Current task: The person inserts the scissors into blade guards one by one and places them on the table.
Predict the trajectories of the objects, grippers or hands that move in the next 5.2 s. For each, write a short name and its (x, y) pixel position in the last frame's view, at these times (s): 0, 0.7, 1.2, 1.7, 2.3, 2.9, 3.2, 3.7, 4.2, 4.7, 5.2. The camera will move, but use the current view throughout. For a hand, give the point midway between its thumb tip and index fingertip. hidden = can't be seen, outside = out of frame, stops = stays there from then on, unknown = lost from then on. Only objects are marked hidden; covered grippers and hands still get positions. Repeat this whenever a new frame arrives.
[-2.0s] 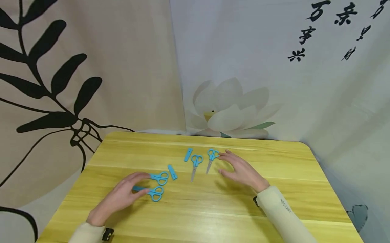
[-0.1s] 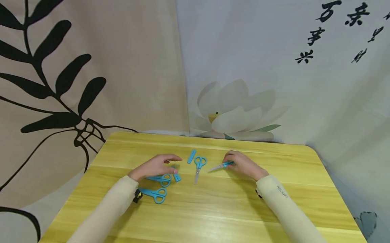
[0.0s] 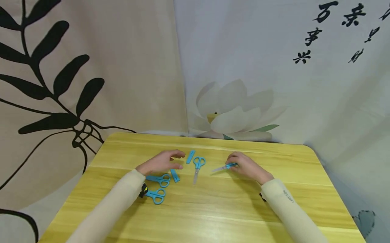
blue-handled scissors: (226, 167) (245, 173) (245, 173) (243, 173) (240, 173) (237, 174) (232, 176) (227, 177) (221, 177) stops
blue blade guard: (191, 157) (193, 156) (193, 156) (193, 156) (188, 158) (189, 166) (189, 170) (192, 174) (193, 176) (194, 176) (196, 178)
left hand: (180, 161) (190, 156) (190, 157) (190, 156) (188, 159) (190, 166) (190, 171) (193, 174) (193, 177) (195, 178) (197, 179)
right hand: (224, 168) (241, 174) (241, 175) (240, 174) (237, 174) (234, 175) (230, 177) (225, 178) (219, 179) stops

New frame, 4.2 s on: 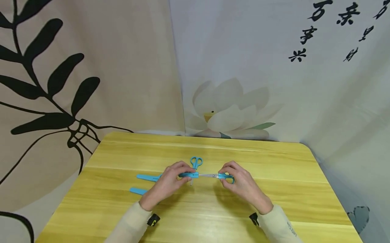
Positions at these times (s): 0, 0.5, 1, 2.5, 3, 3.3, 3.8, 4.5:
blue blade guard: (190, 175) (191, 175) (193, 177) (202, 179) (204, 180) stops
left hand: (190, 176) (191, 177) (193, 178) (202, 181) (204, 180) (203, 180) (204, 180) (206, 179)

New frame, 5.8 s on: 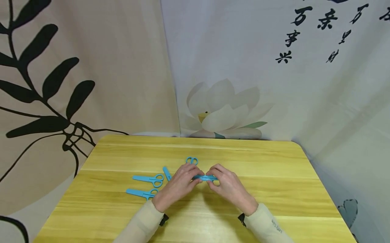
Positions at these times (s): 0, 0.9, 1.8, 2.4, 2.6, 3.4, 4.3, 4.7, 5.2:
blue-handled scissors: (208, 178) (173, 165) (160, 162) stops
blue blade guard: (200, 178) (161, 165) (151, 162) (150, 161) (150, 161) (146, 161) stops
blue-handled scissors: (192, 161) (192, 161) (192, 161) (192, 161) (192, 161) (192, 161) (191, 166) (190, 167) (192, 169)
left hand: (199, 179) (161, 166) (148, 162) (148, 161) (148, 161) (158, 170) (153, 186) (156, 182) (163, 173)
right hand: (204, 179) (215, 168) (218, 171) (218, 170) (217, 170) (193, 175) (191, 171) (187, 169) (192, 171)

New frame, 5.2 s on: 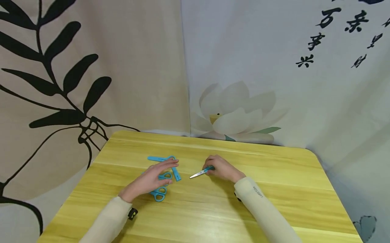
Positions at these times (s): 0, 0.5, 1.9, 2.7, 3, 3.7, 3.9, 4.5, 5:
blue-handled scissors: (204, 171) (216, 171) (229, 167) (229, 170) (230, 168) (228, 174) (226, 175) (222, 178) (221, 178)
blue blade guard: (177, 174) (177, 174) (190, 176) (190, 177) (191, 175) (195, 174) (195, 174) (196, 177) (200, 178)
left hand: (172, 173) (178, 174) (191, 179) (190, 178) (191, 176) (195, 174) (196, 175) (196, 177) (200, 179)
right hand: (201, 172) (214, 171) (226, 168) (225, 170) (227, 170) (223, 175) (223, 177) (219, 180) (217, 180)

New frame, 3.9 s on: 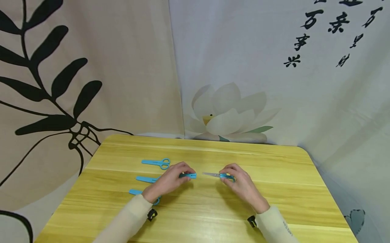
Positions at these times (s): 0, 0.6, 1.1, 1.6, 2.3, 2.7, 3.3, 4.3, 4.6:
blue-handled scissors: (220, 175) (216, 179) (214, 179) stops
blue blade guard: (189, 175) (190, 178) (194, 179) (197, 179) (201, 181) (200, 181) (202, 181) stops
left hand: (190, 176) (190, 178) (194, 180) (197, 180) (200, 181) (200, 182) (202, 181) stops
right hand: (216, 177) (213, 180) (211, 181) (210, 182) stops

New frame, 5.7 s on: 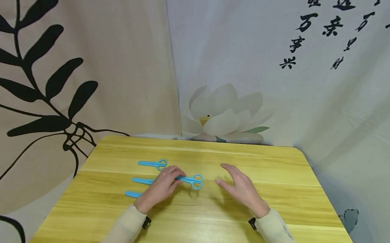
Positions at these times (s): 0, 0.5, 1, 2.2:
blue-handled scissors: (193, 181) (173, 170) (165, 163) (166, 156)
blue blade guard: (182, 179) (162, 168) (154, 161) (157, 155)
left hand: (181, 179) (162, 168) (153, 162) (156, 155)

